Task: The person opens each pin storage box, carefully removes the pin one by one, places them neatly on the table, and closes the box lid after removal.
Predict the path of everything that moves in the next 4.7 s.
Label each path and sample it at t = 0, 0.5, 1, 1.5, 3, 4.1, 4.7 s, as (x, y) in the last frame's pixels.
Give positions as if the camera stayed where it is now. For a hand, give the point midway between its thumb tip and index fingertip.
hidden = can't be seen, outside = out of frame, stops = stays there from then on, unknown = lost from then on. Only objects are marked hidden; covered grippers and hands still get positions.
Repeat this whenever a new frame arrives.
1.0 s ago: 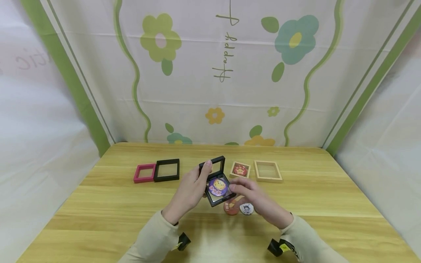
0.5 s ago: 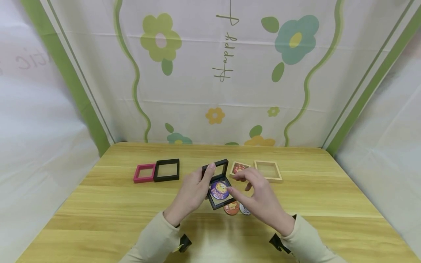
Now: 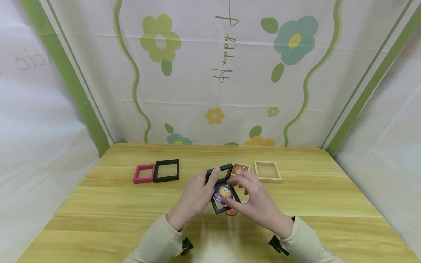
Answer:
small black pin box: (223, 190) (224, 192) (217, 191) (203, 184) (197, 180) stops
purple cartoon pin: (223, 194) (224, 196) (230, 189) (233, 184) (216, 202) (214, 205) (214, 207)
left hand: (217, 180) (220, 180) (211, 180) (196, 177) (189, 173) stops
right hand: (225, 195) (223, 198) (231, 188) (236, 185) (214, 199) (214, 204) (214, 204)

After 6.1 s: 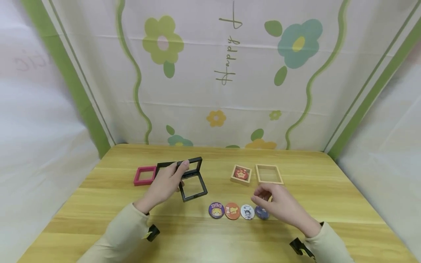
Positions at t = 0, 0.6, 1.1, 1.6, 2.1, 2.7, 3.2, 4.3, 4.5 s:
small black pin box: (191, 180) (193, 172) (195, 172) (196, 168) (195, 170) (195, 169) (197, 171) stops
left hand: (188, 167) (191, 159) (194, 159) (196, 156) (193, 159) (194, 157) (195, 162) (195, 167) (196, 171)
right hand: (253, 201) (257, 202) (255, 206) (256, 206) stops

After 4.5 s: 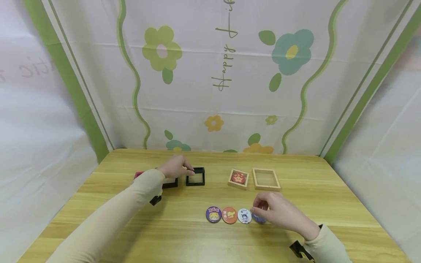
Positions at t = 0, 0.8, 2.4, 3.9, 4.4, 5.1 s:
right hand: (252, 212) (252, 214) (252, 216) (252, 216) (254, 212) (250, 172)

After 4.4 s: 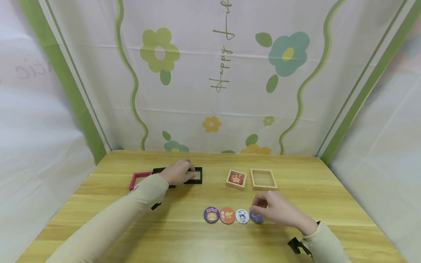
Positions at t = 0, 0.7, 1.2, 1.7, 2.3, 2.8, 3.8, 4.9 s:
small beige pin box: (236, 180) (236, 180) (236, 180) (236, 179) (236, 179) (236, 179) (228, 181) (226, 197)
red paw-print pin: (236, 179) (236, 179) (236, 179) (235, 178) (235, 178) (235, 178) (228, 181) (226, 197)
left hand: (195, 177) (198, 179) (191, 182) (192, 193) (193, 198) (190, 200) (187, 199) (191, 203)
right hand: (252, 212) (247, 172) (236, 171) (234, 177) (235, 180) (234, 181) (227, 182) (224, 200)

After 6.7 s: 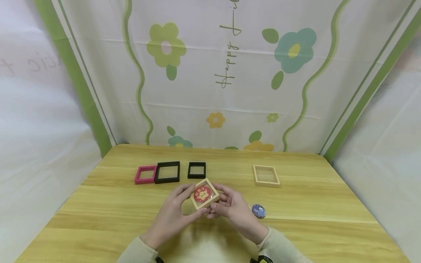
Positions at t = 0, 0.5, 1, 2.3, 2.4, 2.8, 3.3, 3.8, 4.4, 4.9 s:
small beige pin box: (205, 195) (205, 195) (204, 196) (208, 195) (208, 195) (212, 196) (218, 194) (222, 196) (226, 196) (227, 195)
red paw-print pin: (203, 194) (203, 195) (203, 196) (207, 195) (207, 195) (210, 196) (216, 193) (218, 198) (225, 198) (226, 198)
left hand: (201, 199) (201, 199) (201, 200) (205, 199) (206, 199) (209, 198) (215, 193) (220, 190) (226, 195) (226, 194)
right hand: (211, 196) (209, 197) (211, 200) (213, 198) (214, 198) (216, 198) (222, 193) (223, 191) (223, 189) (225, 185)

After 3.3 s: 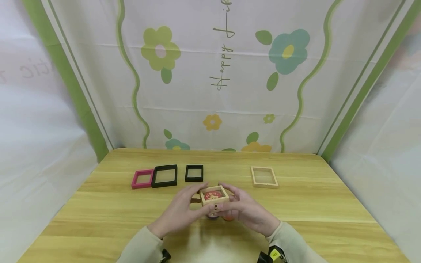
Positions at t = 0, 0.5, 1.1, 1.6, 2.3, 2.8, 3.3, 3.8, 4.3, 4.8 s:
small beige pin box: (214, 197) (219, 199) (222, 199) (224, 198) (227, 196) (224, 198) (224, 198) (225, 197) (225, 196) (238, 183)
red paw-print pin: (213, 196) (215, 201) (222, 201) (223, 201) (225, 198) (221, 200) (222, 203) (223, 202) (225, 202) (215, 191)
left hand: (211, 196) (217, 193) (222, 197) (223, 197) (217, 194) (221, 200) (222, 203) (225, 202) (226, 200) (216, 190)
right hand: (219, 196) (219, 194) (220, 192) (222, 188) (229, 183) (225, 186) (226, 186) (227, 185) (228, 184) (242, 174)

